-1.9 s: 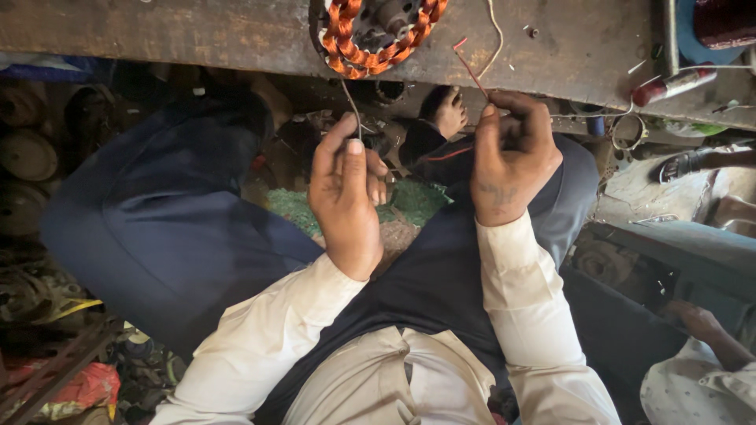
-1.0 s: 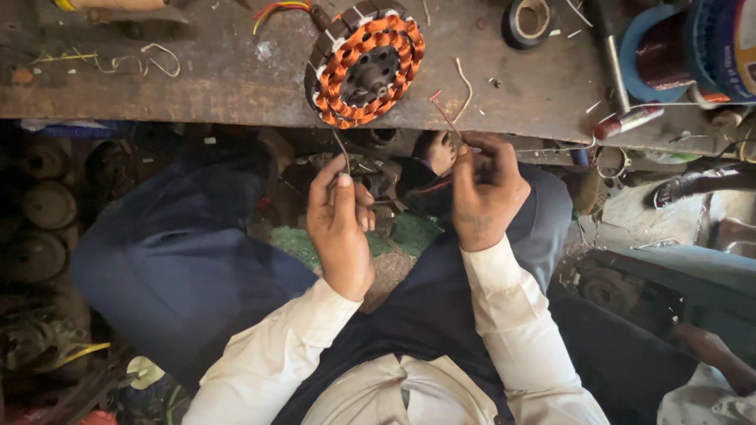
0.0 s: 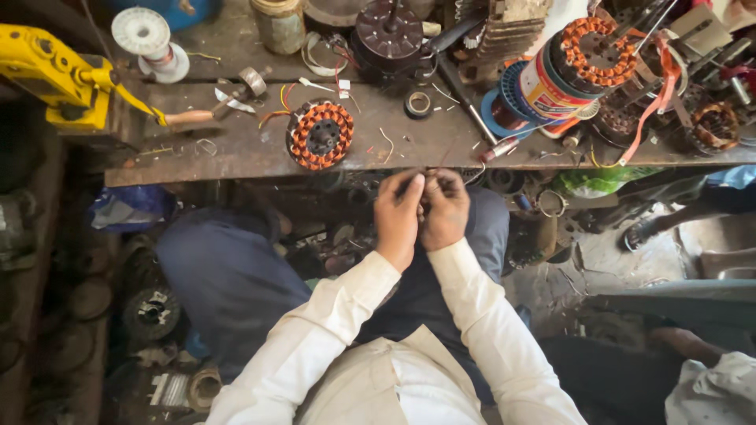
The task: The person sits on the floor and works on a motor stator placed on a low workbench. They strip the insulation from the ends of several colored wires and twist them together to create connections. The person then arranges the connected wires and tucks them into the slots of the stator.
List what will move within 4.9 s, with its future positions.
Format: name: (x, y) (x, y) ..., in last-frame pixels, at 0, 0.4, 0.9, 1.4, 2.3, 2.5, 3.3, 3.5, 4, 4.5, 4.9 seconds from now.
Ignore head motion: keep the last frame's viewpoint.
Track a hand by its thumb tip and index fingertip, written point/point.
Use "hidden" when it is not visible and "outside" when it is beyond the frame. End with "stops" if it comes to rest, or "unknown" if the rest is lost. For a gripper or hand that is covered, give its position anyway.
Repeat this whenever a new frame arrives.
copper-wound motor stator with red and yellow leads: (320, 133) (320, 133) (320, 133) (320, 133) (292, 132) (286, 133) (308, 90) (302, 75) (296, 70) (311, 118) (311, 121)
black cable with red wire tip: (430, 175) (509, 156) (510, 178) (511, 173) (543, 193) (536, 189) (498, 176) (502, 194) (526, 243) (502, 258) hidden
left hand: (418, 183)/(419, 177) (252, 218)/(253, 213) (245, 214)/(241, 210) (242, 227)/(238, 222) (243, 114)/(238, 107) (250, 119)/(252, 112) (283, 111)/(293, 110) (268, 99)/(283, 97) (258, 94)/(279, 91) (281, 92)/(293, 103) (316, 111)/(315, 103)
right hand: (434, 178)/(436, 175) (520, 162)/(521, 159) (518, 190)/(519, 189) (520, 182)/(519, 179) (538, 200)/(541, 199) (534, 196)/(536, 195) (497, 186)/(500, 186) (502, 203)/(504, 203) (519, 253)/(520, 254) (498, 264)/(500, 266) (483, 260)/(484, 267)

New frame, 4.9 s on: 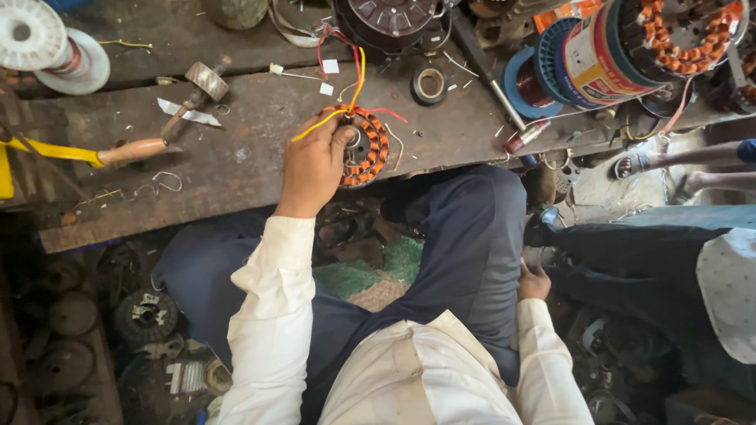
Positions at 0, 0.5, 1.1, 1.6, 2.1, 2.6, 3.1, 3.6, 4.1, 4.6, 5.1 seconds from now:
copper-wound motor stator with red and yellow leads: (354, 146) (360, 147) (365, 163) (371, 174) (363, 177) (359, 178) (376, 184) (376, 184) (376, 184) (352, 163) (351, 134)
black cable with red wire tip: hidden hidden hidden hidden hidden hidden hidden outside (290, 371) (421, 355) (421, 355)
left hand: (353, 127)/(349, 115) (349, 147)/(341, 125) (356, 189)/(350, 173) (369, 188)/(358, 191) (356, 184)/(346, 185) (356, 184)/(340, 174) (348, 206)/(321, 190) (359, 314)/(356, 293) outside (184, 386)/(165, 392) (361, 121)/(350, 90)
right hand: (519, 247)/(519, 252) (493, 269)/(495, 269) (493, 248)/(494, 253) (492, 280)/(499, 283) (514, 309)/(517, 306) (516, 305)/(516, 304) (658, 264)/(654, 267) outside (382, 244)/(385, 219) (342, 147)/(354, 126) (384, 131)/(365, 102)

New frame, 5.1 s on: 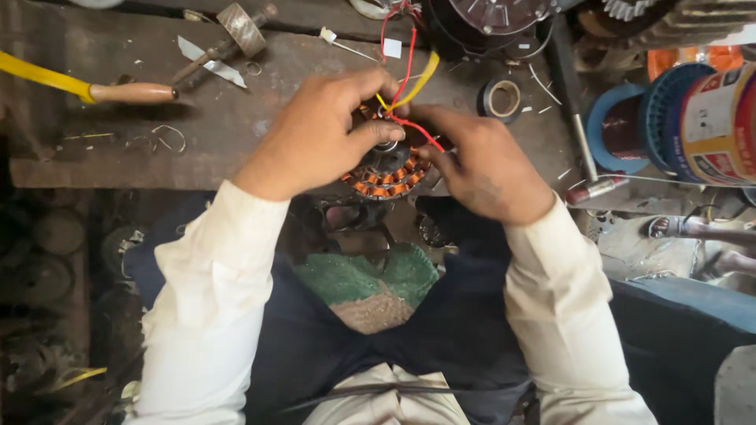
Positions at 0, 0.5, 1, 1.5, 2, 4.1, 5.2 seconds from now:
copper-wound motor stator with red and yellow leads: (384, 153) (396, 134) (396, 137) (391, 136) (394, 134) hidden hidden
left hand: (400, 134)/(398, 91) (404, 131)/(393, 98) (411, 134)/(393, 98) (408, 132)/(391, 105) (404, 134)/(395, 100) unknown
right hand: (424, 151)/(412, 110) (423, 151)/(422, 137) (417, 144)/(428, 131) (410, 151)/(417, 127) (417, 153)/(421, 137) (409, 153)/(407, 144) (405, 159)/(399, 151)

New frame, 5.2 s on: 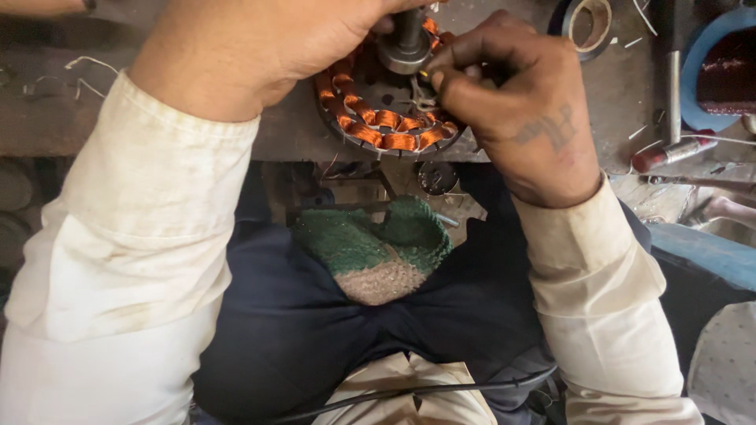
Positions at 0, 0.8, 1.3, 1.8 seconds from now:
right hand: (442, 78)/(435, 67) (476, 82)/(460, 45) (510, 81)/(497, 51) (439, 83)/(452, 54)

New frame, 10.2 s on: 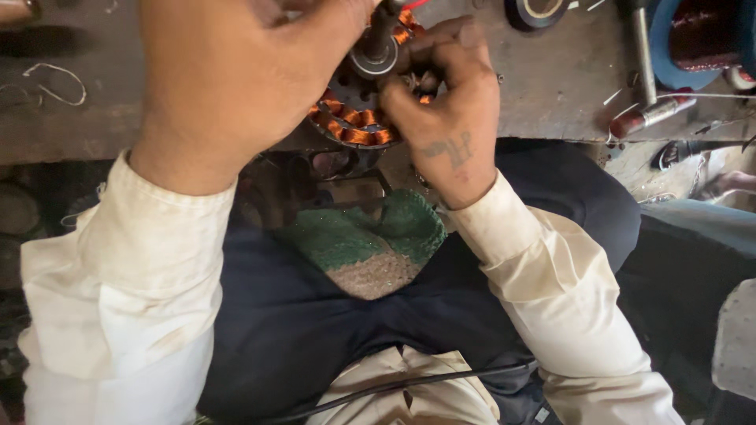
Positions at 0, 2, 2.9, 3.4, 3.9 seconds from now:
copper-wound motor stator with red and yellow leads: (369, 85) (372, 75) (380, 74) (378, 67) (382, 68)
left hand: (342, 2)/(325, 12) outside/(361, 1) outside outside (332, 2)/outside
right hand: (395, 82)/(403, 62) (389, 72)/(405, 60) outside outside outside

